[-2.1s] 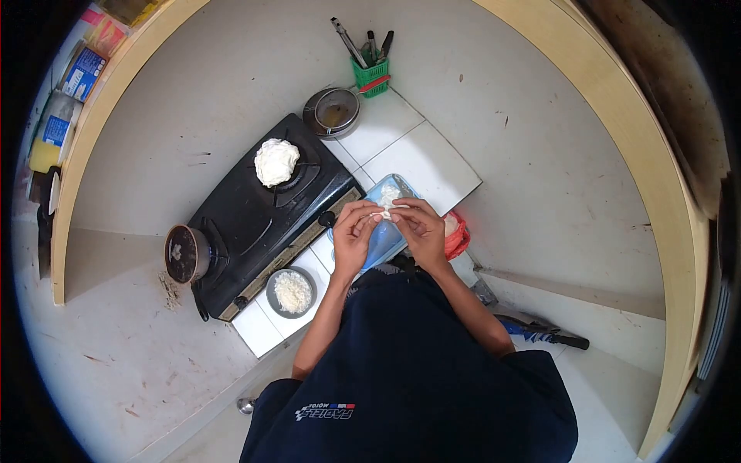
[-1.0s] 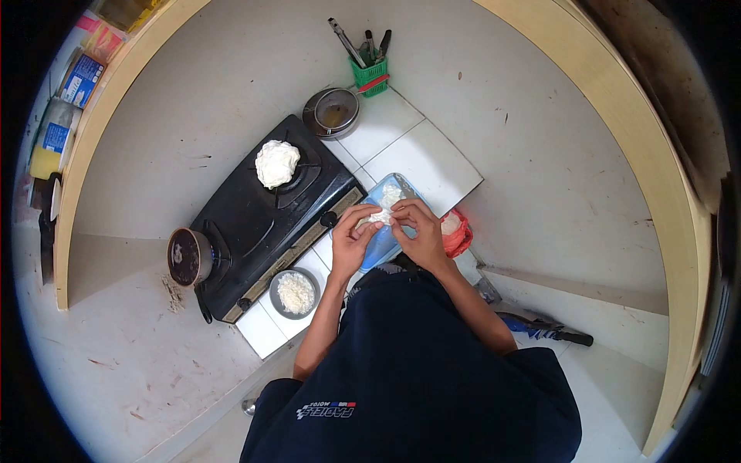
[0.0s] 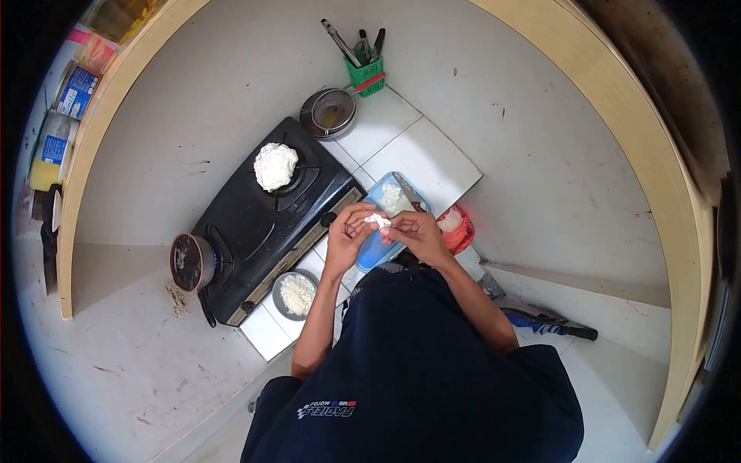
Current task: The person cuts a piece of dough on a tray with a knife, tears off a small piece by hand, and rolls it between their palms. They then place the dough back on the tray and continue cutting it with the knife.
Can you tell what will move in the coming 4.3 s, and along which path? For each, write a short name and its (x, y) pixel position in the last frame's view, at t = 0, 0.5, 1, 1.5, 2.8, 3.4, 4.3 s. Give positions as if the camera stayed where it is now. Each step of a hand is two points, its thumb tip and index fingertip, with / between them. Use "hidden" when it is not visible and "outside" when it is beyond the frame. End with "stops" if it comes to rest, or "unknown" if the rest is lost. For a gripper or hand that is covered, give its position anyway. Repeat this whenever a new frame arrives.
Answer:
small white dough piece: (379, 221) (378, 226) (378, 229) (374, 218) (382, 229) (372, 230) (366, 244)
small kitchen knife: (412, 196) (412, 196) (412, 196) (412, 196) (412, 196) (412, 196) (401, 221)
left hand: (376, 226)/(373, 207) (379, 239)/(381, 213) (384, 239)/(387, 224) (376, 221)/(373, 209) (380, 228)/(382, 230) (378, 233)/(377, 229) (372, 250)/(374, 245)
right hand: (386, 233)/(384, 229) (388, 236)/(385, 232) (390, 236)/(388, 235) (384, 229)/(385, 215) (390, 234)/(389, 223) (418, 216)/(418, 209) (425, 222)/(430, 211)

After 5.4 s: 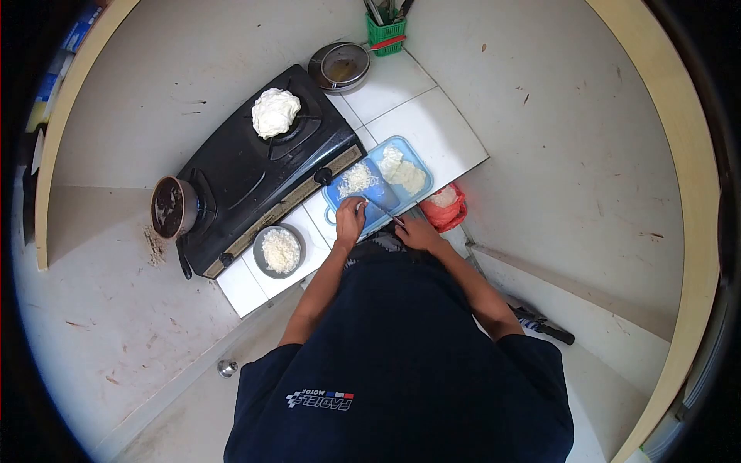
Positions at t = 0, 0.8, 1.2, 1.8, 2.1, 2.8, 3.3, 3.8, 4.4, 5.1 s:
right hand: (396, 227)/(402, 220) (385, 222)/(395, 219) (384, 222)/(395, 220) (391, 224)/(400, 220) (386, 224)/(396, 221) stops

